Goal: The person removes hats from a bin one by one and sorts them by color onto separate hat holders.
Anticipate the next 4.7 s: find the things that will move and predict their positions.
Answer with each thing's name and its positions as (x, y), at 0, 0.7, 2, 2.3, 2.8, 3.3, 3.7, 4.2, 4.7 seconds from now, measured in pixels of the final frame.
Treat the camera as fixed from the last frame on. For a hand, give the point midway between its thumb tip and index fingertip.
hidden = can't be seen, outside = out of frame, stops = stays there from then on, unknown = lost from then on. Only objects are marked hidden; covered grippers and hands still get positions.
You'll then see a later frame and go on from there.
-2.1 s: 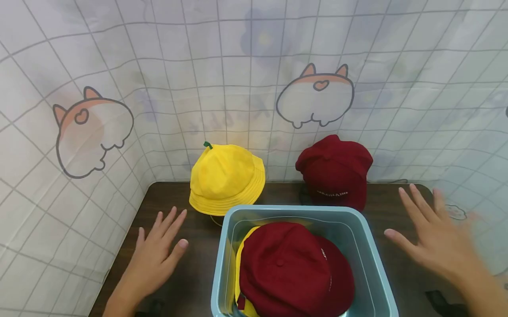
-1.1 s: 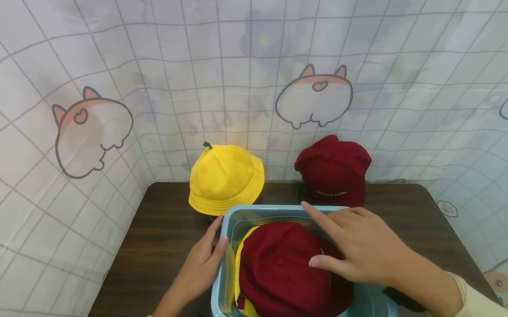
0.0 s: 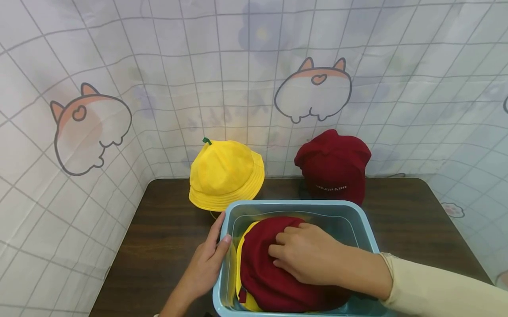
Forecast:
dark red baseball cap: (284, 265) (283, 265) (284, 264) (284, 264) (290, 263) (295, 257) (300, 245) (305, 219) (320, 184)
right hand: (274, 259) (282, 261) (277, 257) (279, 261) (282, 250) (294, 236) (305, 219) (320, 190) (342, 153)

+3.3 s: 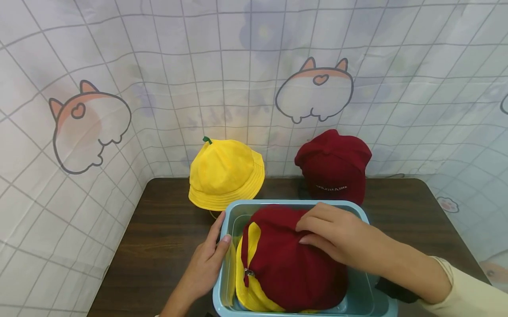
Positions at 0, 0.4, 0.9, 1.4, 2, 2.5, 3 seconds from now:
dark red baseball cap: (296, 258) (302, 246) (307, 221) (323, 185) (338, 143) (341, 123) (336, 116)
right hand: (295, 237) (307, 220) (322, 192) (345, 154) (361, 105) (363, 84) (348, 81)

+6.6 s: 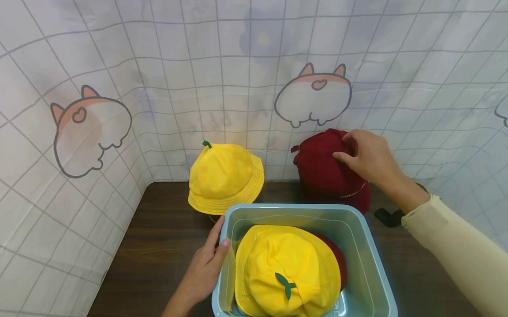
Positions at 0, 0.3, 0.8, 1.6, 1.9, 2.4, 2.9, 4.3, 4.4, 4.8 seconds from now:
left hand: (227, 224) (227, 223) (229, 222) (229, 178) (258, 146) (299, 141) (304, 148) (291, 160) (291, 160) (291, 144)
right hand: (335, 149) (335, 149) (336, 152) (384, 136) (407, 150) (378, 187) (359, 201) (360, 190) (361, 189) (376, 174)

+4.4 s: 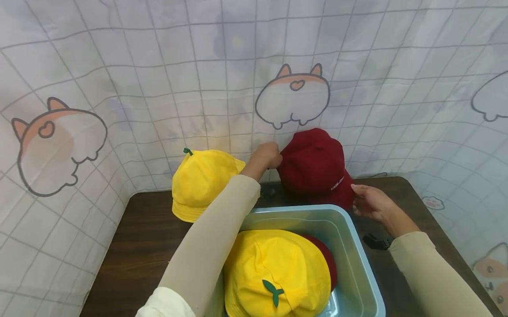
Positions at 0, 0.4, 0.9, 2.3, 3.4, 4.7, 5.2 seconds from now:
yellow bucket hat with green sprout: (277, 275) (277, 275) (277, 275) (277, 275) (272, 274) (261, 206) (223, 160)
left hand: (276, 160) (274, 145) (241, 160) (215, 231) stops
right hand: (345, 185) (357, 169) (342, 150) (264, 287) (272, 272) (266, 172) (220, 115)

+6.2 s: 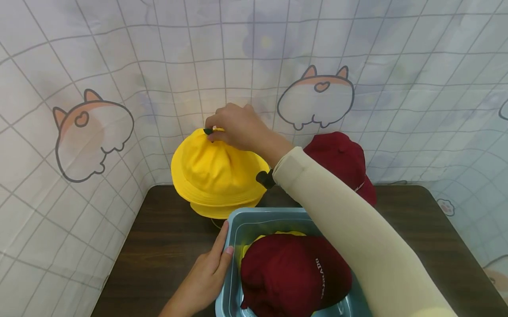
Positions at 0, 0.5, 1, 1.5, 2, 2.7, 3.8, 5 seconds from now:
yellow bucket hat with green sprout: (221, 169) (224, 179) (227, 178) (227, 178) (227, 178) (229, 184) stops
left hand: (232, 230) (232, 229) (199, 208) (178, 178) (184, 180) (190, 185) (185, 179) (220, 213)
right hand: (210, 139) (211, 150) (238, 133) (270, 173) (267, 184) (269, 194) (269, 190) (273, 207)

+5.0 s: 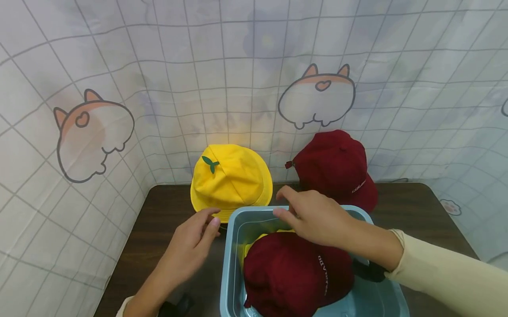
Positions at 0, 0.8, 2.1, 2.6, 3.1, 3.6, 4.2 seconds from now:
dark red baseball cap: (294, 274) (292, 273) (290, 267) (291, 264) (300, 252) (319, 235) (357, 183)
left hand: (222, 212) (237, 231) stops
right hand: (275, 207) (266, 282) (286, 272) (298, 252) (320, 234) (345, 215) (396, 148)

